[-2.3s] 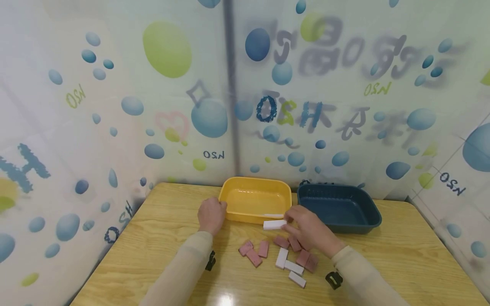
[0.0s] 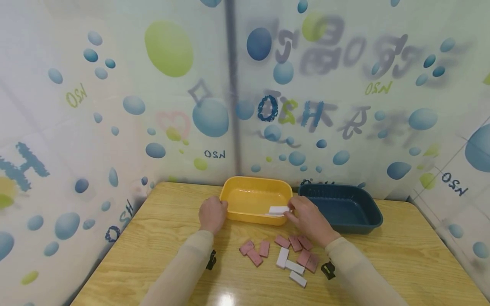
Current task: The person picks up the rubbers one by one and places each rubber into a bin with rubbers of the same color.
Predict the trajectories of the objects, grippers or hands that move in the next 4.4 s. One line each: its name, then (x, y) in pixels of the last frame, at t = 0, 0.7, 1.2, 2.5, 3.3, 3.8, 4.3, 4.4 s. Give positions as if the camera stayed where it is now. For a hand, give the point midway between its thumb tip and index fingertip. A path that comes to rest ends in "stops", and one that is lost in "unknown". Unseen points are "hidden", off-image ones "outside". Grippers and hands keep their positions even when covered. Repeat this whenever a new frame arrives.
right hand: (282, 212) (281, 209) (278, 209) (272, 207) (273, 203) (275, 204) (276, 209) (276, 210)

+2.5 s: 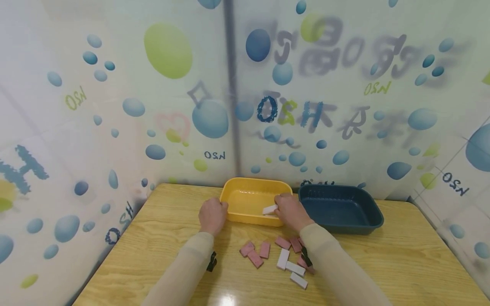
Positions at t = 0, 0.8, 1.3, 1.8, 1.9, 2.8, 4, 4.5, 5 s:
right hand: (272, 208) (273, 204) (275, 205) (276, 210) (276, 211) (283, 221) (284, 232) (283, 238) (280, 245)

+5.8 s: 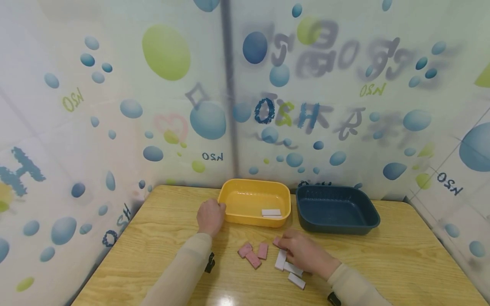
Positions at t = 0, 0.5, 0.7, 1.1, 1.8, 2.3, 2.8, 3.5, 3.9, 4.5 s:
white rubber: (281, 259) (281, 259) (281, 259) (281, 261) (279, 260) (276, 254) (276, 246) (276, 230) (277, 222) (278, 214)
right hand: (276, 250) (272, 247) (273, 248) (273, 249) (273, 246) (274, 248) (277, 245) (280, 229) (280, 223) (281, 215)

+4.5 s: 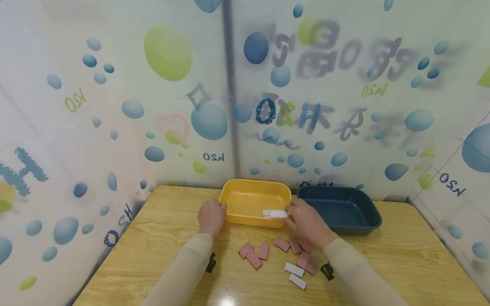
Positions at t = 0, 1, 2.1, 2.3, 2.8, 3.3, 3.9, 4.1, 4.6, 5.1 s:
white rubber: (279, 214) (281, 208) (274, 204) stops
right hand: (282, 216) (282, 208) (275, 203) (272, 203) (270, 203) (270, 202) (275, 200) (277, 200) (278, 203) (284, 206)

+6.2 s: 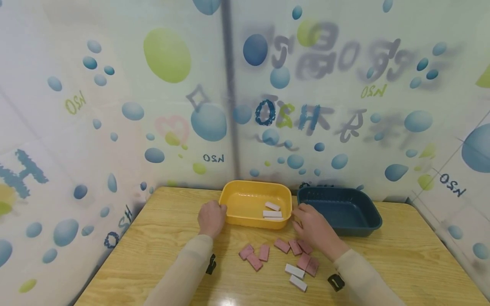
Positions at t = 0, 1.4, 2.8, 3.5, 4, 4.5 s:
right hand: (289, 219) (292, 251) (298, 275) stops

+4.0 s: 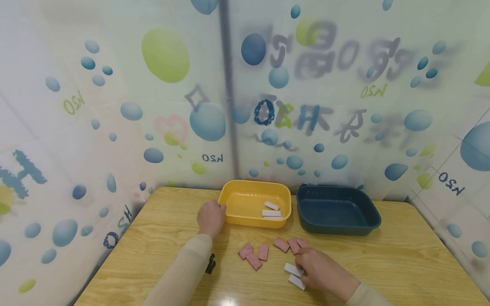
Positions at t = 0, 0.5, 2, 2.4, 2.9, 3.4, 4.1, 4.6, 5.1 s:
white rubber: (293, 270) (293, 270) (285, 240) (283, 232) (279, 224) (275, 217) (271, 212) (269, 209) (266, 209)
right hand: (298, 275) (297, 274) (287, 246) (283, 237) (282, 228) (276, 222) (274, 217) (271, 216) (266, 215)

